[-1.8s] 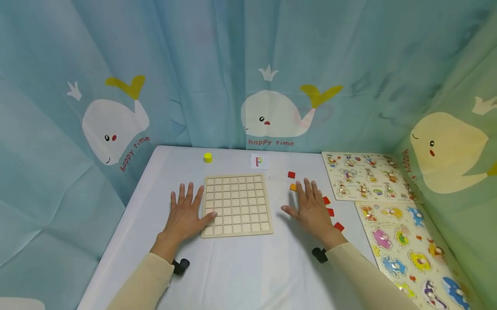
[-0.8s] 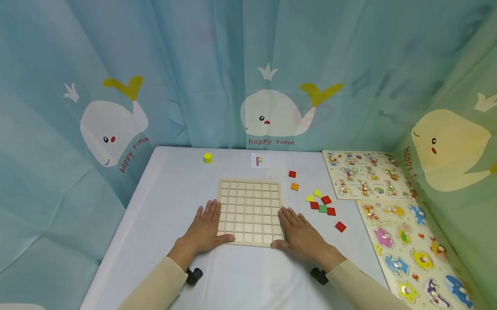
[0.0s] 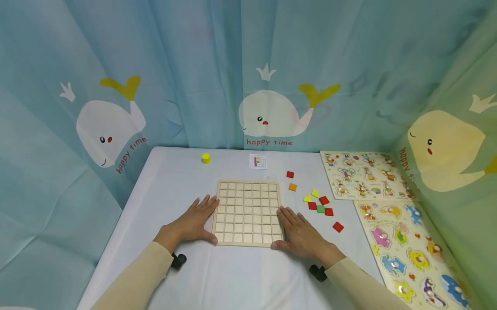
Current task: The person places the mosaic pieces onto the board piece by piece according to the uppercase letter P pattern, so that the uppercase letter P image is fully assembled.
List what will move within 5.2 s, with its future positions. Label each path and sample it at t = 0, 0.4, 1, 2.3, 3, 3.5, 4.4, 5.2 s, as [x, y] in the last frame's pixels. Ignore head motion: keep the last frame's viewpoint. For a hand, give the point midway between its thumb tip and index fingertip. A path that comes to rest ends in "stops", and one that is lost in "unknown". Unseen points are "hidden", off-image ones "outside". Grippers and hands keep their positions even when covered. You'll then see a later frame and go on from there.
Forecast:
yellow square mosaic tile: [308, 198] [308, 198] [308, 198] [308, 198] [308, 198] [301, 200] [294, 202] [293, 203]

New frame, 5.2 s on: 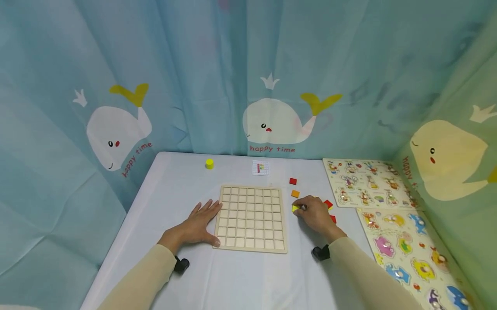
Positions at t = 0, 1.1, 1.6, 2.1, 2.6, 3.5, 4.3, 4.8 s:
yellow square mosaic tile: [295, 208] [293, 207] [294, 207] [294, 203] [284, 194] [262, 196] [258, 199] [259, 199]
right hand: [304, 210] [303, 205] [302, 209] [302, 204] [294, 194] [271, 196] [268, 200] [269, 200]

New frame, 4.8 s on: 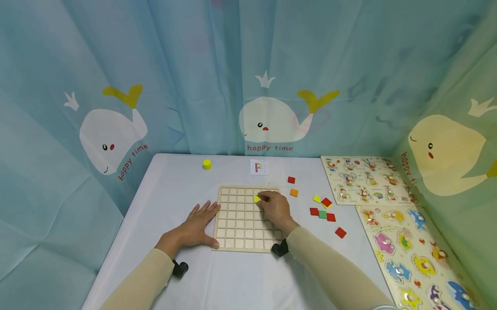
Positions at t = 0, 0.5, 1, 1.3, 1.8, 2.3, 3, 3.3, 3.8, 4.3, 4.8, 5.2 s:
right hand: [267, 200] [267, 201] [267, 200] [270, 196] [284, 192] [310, 188] [335, 193] [339, 194] [334, 199] [327, 192] [305, 192] [305, 195]

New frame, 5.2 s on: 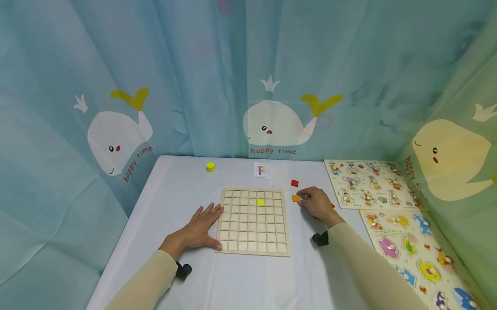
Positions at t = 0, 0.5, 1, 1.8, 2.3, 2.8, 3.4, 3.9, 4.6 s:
orange square mosaic tile: [296, 198] [296, 195] [290, 192] [261, 193] [256, 197] [254, 200] stops
right hand: [308, 198] [308, 196] [303, 192] [272, 193] [268, 197] [265, 201] [263, 203] [263, 202] [273, 197]

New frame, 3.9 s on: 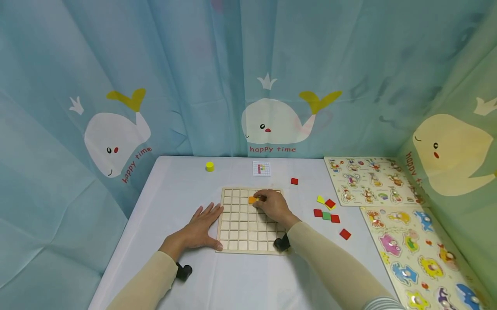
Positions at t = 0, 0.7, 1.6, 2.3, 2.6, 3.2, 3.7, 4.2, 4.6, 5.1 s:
red square mosaic tile: hidden hidden [318, 213] [318, 213] [313, 215] [308, 212] [302, 201] [290, 196] [279, 192] [264, 190]
right hand: [263, 201] [273, 196] [332, 204] [328, 214] [323, 215] [318, 213] [313, 201] [301, 196] [291, 193] [275, 190]

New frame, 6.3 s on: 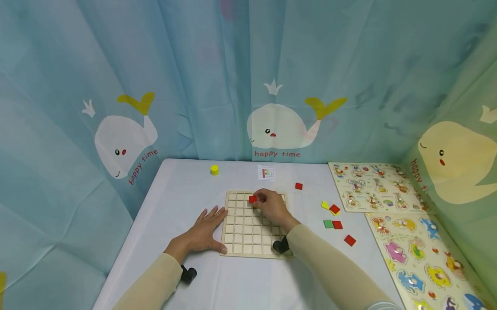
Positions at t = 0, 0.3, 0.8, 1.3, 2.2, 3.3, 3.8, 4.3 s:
right hand: [263, 200] [261, 202] [258, 204] [258, 205] [265, 200] [336, 209] [340, 219] [346, 211]

